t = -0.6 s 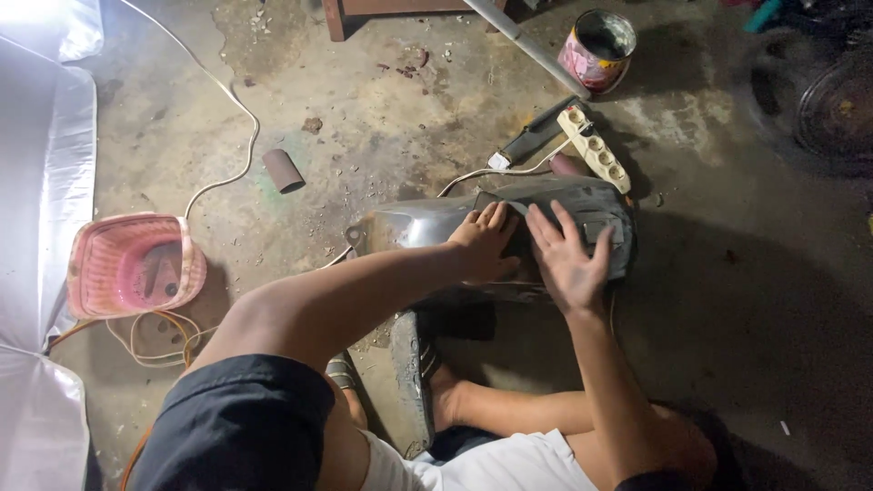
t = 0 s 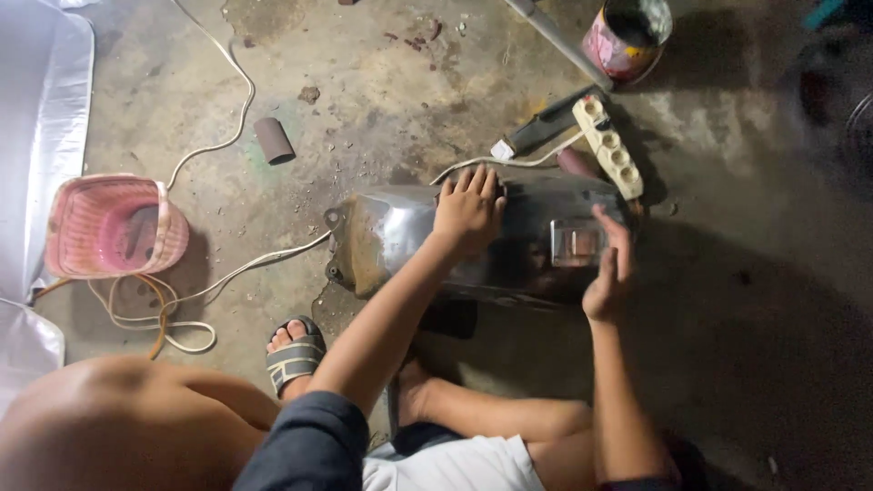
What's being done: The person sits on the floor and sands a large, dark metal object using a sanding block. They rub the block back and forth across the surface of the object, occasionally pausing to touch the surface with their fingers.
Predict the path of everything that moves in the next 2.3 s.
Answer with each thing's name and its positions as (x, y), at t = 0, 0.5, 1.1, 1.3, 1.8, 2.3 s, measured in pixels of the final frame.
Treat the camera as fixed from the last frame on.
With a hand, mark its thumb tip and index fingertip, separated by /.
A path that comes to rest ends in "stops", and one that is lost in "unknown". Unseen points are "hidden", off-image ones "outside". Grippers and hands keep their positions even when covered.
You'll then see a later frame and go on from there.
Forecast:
dark sanding block: (473, 191) (412, 201) (482, 206) (402, 209) (497, 213) (371, 223)
left hand: (504, 201)/(492, 171) (441, 205)/(428, 168) (507, 228)/(504, 184) (429, 214)/(417, 176) (527, 236)/(527, 192) (383, 226)/(372, 195)
right hand: (614, 251)/(598, 210) (553, 244)/(571, 214) (549, 242)/(571, 215) (549, 241)/(573, 214) (551, 238)/(574, 213) (547, 233)/(573, 209)

